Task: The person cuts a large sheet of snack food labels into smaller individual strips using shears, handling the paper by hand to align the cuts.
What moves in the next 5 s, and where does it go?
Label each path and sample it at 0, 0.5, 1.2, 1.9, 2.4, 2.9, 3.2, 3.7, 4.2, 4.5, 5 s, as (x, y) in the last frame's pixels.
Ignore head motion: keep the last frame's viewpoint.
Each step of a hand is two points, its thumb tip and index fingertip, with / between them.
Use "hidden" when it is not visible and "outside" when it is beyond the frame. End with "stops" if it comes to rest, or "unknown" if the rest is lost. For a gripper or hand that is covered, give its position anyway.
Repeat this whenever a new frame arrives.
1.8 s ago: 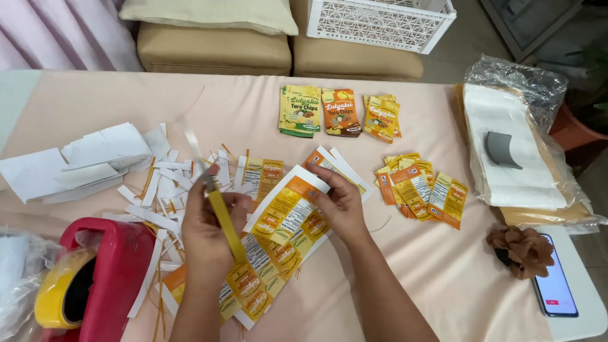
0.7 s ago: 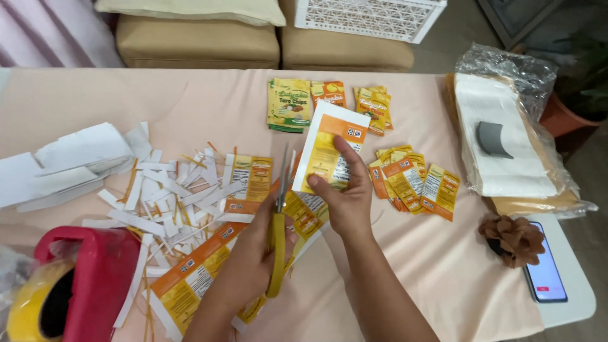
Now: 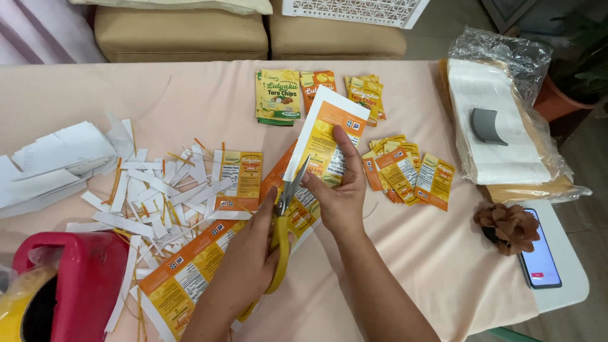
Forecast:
yellow-handled scissors: (281, 219) (281, 220) (280, 219) (272, 216) (272, 216) (267, 216) (263, 212) (257, 210) (248, 206) (230, 204) (194, 194)
yellow and orange snack label: (328, 141) (325, 143) (327, 140) (306, 154) (307, 154) (295, 162) (287, 170) (282, 171) (271, 173) (273, 170) (267, 209)
left hand: (291, 239)/(273, 186) (291, 240)/(276, 188) (288, 238)/(277, 188) (288, 230)/(281, 200) (285, 238)/(283, 209) (285, 230)/(274, 183) (283, 228)/(271, 188) (278, 225)/(262, 184) (267, 220)/(262, 194) (256, 213)/(267, 225) (222, 204)/(191, 173)
right hand: (304, 176)/(338, 130) (302, 177)/(334, 131) (300, 177)/(335, 131) (282, 188)/(308, 142) (284, 187)/(311, 141) (277, 193)/(297, 149) (270, 198)/(284, 157) (265, 201)/(278, 160) (263, 205)/(265, 169) (270, 199)/(316, 136) (285, 227)/(268, 174)

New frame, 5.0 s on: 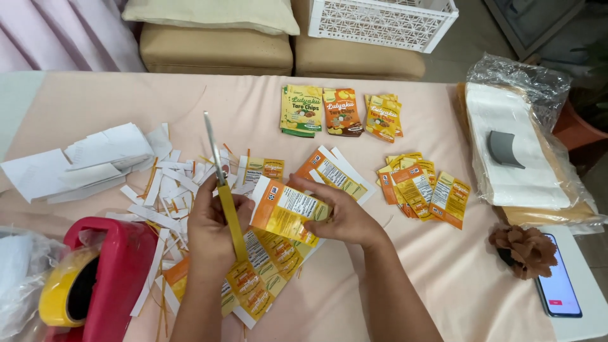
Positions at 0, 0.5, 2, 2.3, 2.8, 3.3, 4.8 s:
yellow-handled scissors: (225, 192) (235, 201) (304, 221) (303, 221) (303, 220) (296, 217) (246, 194)
yellow and orange snack label: (290, 211) (304, 195) (358, 173) (358, 173) (360, 173) (346, 183) (299, 188)
left hand: (250, 203)/(224, 173) (264, 205)/(234, 176) (317, 238)/(299, 188) (315, 239)/(299, 188) (312, 238)/(300, 193) (310, 234)/(299, 190) (266, 206)/(238, 172)
right hand: (305, 229)/(294, 179) (283, 208)/(282, 204) (331, 176)/(332, 166) (331, 176)/(331, 167) (333, 175)/(334, 166) (315, 184)/(314, 180) (297, 215)/(292, 214)

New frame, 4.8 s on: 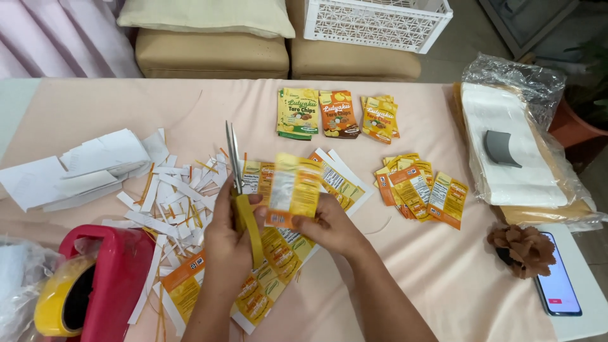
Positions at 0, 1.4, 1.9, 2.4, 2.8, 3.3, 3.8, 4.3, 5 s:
yellow-handled scissors: (241, 199) (302, 226) (302, 226) (301, 226) (300, 226) (300, 226) (297, 223) (295, 223) (238, 199)
yellow and orange snack label: (295, 192) (361, 174) (360, 175) (358, 177) (359, 178) (358, 178) (350, 181) (344, 182) (378, 168)
left hand: (261, 211)/(233, 177) (316, 245)/(297, 195) (303, 249)/(292, 198) (312, 244)/(292, 195) (310, 243)/(292, 195) (308, 242)/(294, 196) (308, 240)/(292, 195) (306, 239)/(295, 194) (255, 209)/(246, 190)
right hand: (292, 219)/(288, 218) (326, 178)/(330, 172) (327, 179)/(331, 167) (324, 180)/(328, 170) (322, 181)/(326, 171) (323, 181)/(326, 172) (313, 185)/(312, 186) (308, 188)/(309, 183) (353, 161)/(345, 166)

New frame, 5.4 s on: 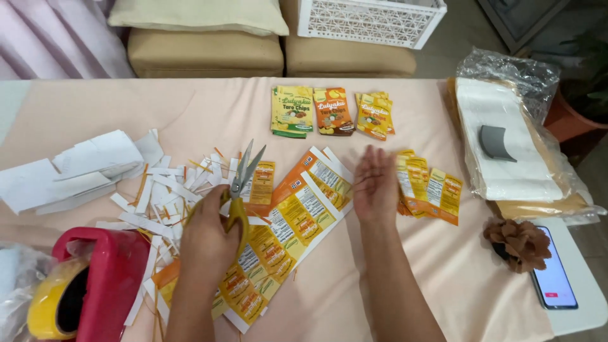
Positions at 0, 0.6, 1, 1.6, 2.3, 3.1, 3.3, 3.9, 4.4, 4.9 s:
yellow-handled scissors: (236, 199) (242, 209) (245, 208) (227, 197) (220, 206) (269, 220) (284, 221) stops
yellow and orange snack label: (257, 183) (257, 183) (254, 186) (305, 150) (289, 163) (321, 150) (347, 142) (347, 143) (341, 147) (340, 147)
left hand: (235, 223)/(224, 188) (240, 226)/(237, 194) (243, 231)/(237, 195) (250, 205)/(227, 183) (246, 206)/(217, 189) (291, 225)/(278, 197) (305, 234)/(294, 194) (306, 241)/(282, 193) (303, 238)/(280, 191) (301, 237)/(282, 191)
right hand: (391, 154)/(378, 150) (265, 205)/(277, 173) (272, 208)/(273, 179) (301, 178)/(307, 174) (293, 190)/(296, 177) (308, 180)/(316, 172) (329, 171)/(334, 160) (325, 174)/(330, 160) (319, 177)/(324, 163) (318, 177)/(322, 164)

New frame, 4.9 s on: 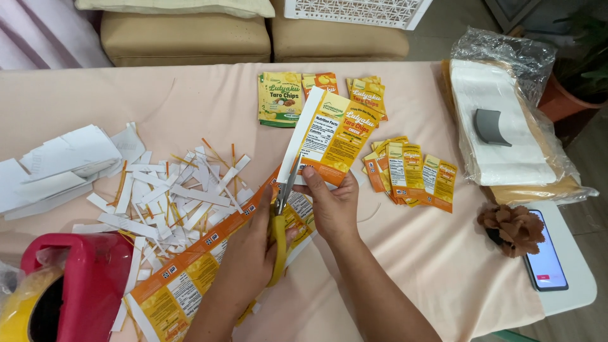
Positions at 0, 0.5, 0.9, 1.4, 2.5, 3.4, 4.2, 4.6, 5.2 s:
yellow-handled scissors: (278, 219) (280, 219) (275, 218) (273, 218) (266, 214) (254, 210) (195, 194) (182, 200) (275, 218)
yellow and orange snack label: (330, 139) (333, 138) (318, 151) (316, 152) (293, 169) (274, 175) (267, 199) (261, 176) (339, 168)
left hand: (293, 233)/(271, 185) (293, 235)/(276, 189) (293, 232)/(276, 178) (292, 230)/(275, 182) (286, 229)/(270, 181) (275, 224)/(276, 217) (226, 206)/(198, 177) (221, 200)/(189, 180) (291, 236)/(269, 182)
right hand: (308, 169)/(312, 156) (309, 169)/(314, 155) (306, 170)/(301, 164) (303, 171)/(300, 162) (283, 185)/(278, 180) (271, 193)/(265, 187) (282, 224)/(267, 198) (277, 231)/(267, 194) (302, 171)/(301, 162)

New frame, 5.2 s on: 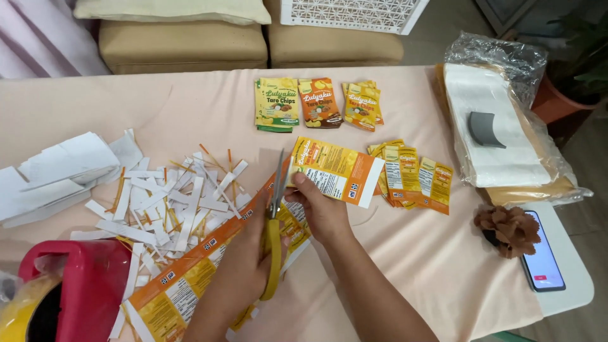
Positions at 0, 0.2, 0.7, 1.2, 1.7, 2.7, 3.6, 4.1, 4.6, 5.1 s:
yellow-handled scissors: (273, 222) (274, 223) (272, 222) (273, 222) (274, 222) (255, 212) (200, 199) (222, 209) (284, 226) (280, 223)
yellow and orange snack label: (335, 172) (337, 171) (335, 173) (336, 176) (335, 173) (320, 178) (261, 198) (288, 182) (330, 162) (325, 166)
left hand: (289, 240)/(267, 187) (287, 241)/(265, 190) (286, 240)/(265, 190) (284, 239)/(265, 190) (284, 240)/(271, 194) (274, 230)/(255, 188) (225, 211)/(198, 181) (251, 217)/(228, 183) (300, 244)/(277, 193) (294, 239)/(271, 192)
right hand: (299, 175)/(299, 166) (300, 175)/(304, 159) (297, 178)/(299, 165) (296, 178)/(297, 166) (297, 177)/(300, 166) (283, 188)/(282, 180) (298, 179)/(304, 185) (272, 196)/(272, 208) (310, 170)/(310, 164) (304, 174)/(307, 162)

